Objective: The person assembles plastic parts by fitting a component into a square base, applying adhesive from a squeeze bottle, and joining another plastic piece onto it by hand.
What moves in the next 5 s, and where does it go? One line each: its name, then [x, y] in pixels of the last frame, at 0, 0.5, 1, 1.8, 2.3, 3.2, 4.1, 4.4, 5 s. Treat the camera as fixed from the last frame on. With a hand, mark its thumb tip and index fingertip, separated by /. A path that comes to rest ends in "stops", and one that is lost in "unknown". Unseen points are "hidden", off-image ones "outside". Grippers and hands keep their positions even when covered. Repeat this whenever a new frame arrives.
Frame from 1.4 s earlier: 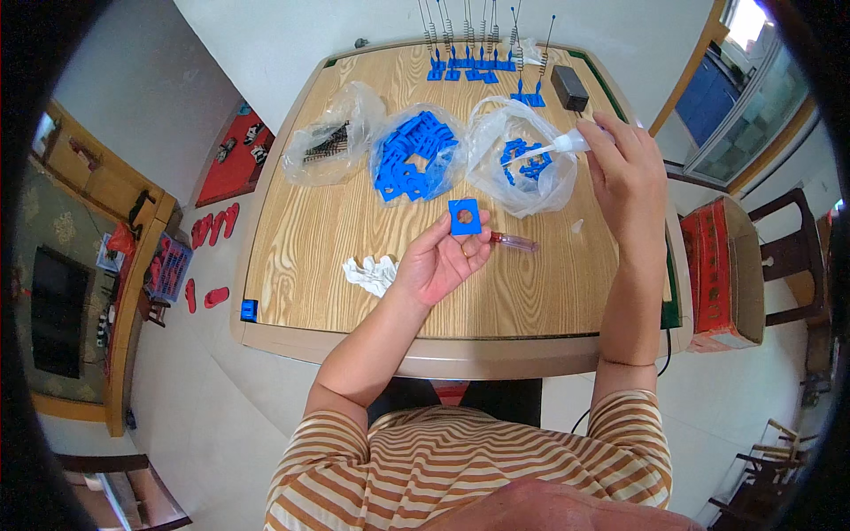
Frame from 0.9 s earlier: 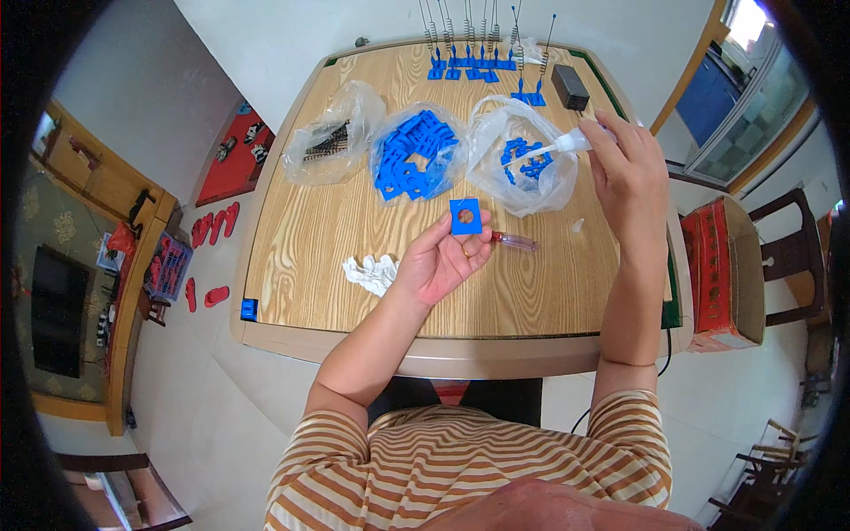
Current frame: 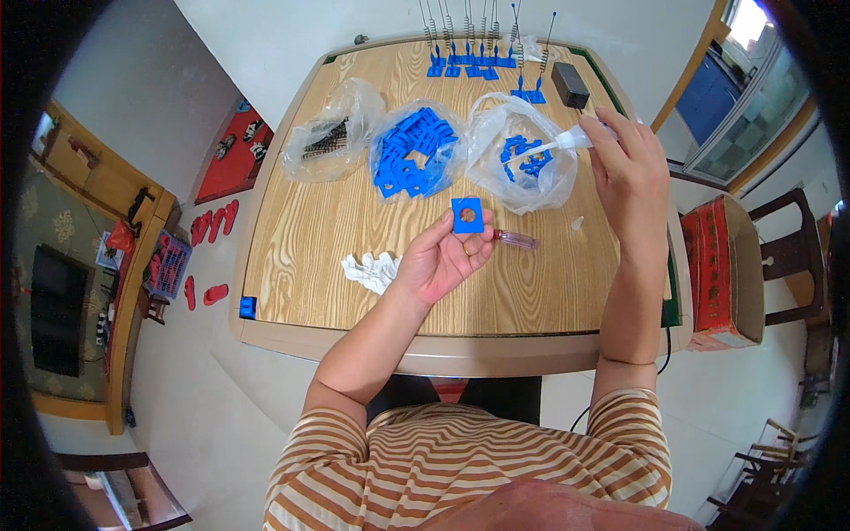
blue square plastic base with round hole: [467, 215] [468, 215] [467, 215] [459, 210] [460, 210] [463, 211] [467, 208] [456, 206] [443, 202]
white glue squeeze bottle: [575, 138] [576, 139] [575, 138] [571, 140] [571, 141] [571, 143] [564, 174] [553, 182] [532, 188]
left hand: [443, 213]/[472, 200] [443, 212]/[472, 202] [444, 213]/[471, 203] [435, 208]/[466, 200] [436, 208]/[466, 199] [439, 209]/[468, 200] [445, 205]/[470, 196] [433, 205]/[459, 193] [421, 200]/[445, 190]
right hand: [601, 149]/[591, 122] [601, 149]/[590, 122] [602, 150]/[591, 122] [593, 152]/[586, 126] [592, 152]/[585, 127] [594, 153]/[587, 127] [564, 186]/[570, 165] [549, 192]/[557, 174] [529, 203]/[540, 187]

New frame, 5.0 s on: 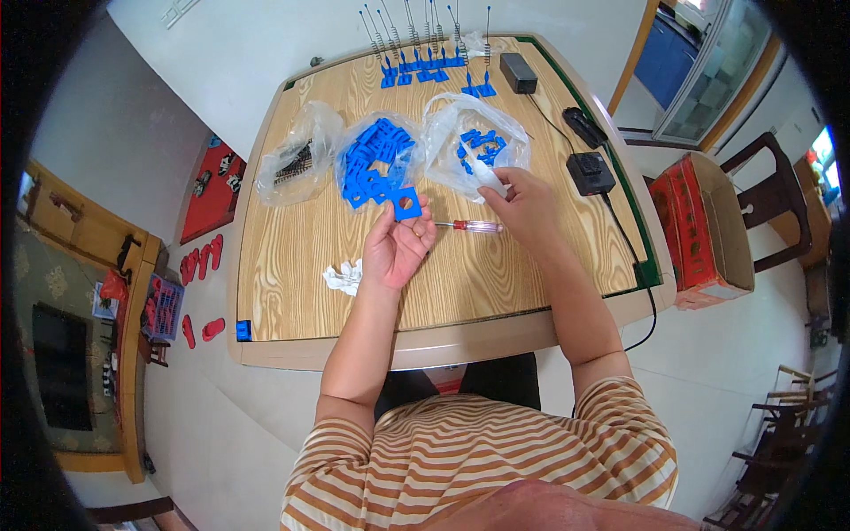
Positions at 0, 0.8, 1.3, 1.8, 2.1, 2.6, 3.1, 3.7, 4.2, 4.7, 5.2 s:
white glue squeeze bottle: [486, 177] [485, 179] [483, 179] [481, 181] [487, 184] [519, 166] [517, 148] [493, 121] stops
right hand: [485, 190]/[495, 174] [481, 194]/[488, 180] [480, 194]/[482, 184] [477, 197]/[480, 186] [485, 196]/[488, 181] [521, 175]/[525, 155] [531, 156]/[530, 135] [505, 128]/[499, 107] stops

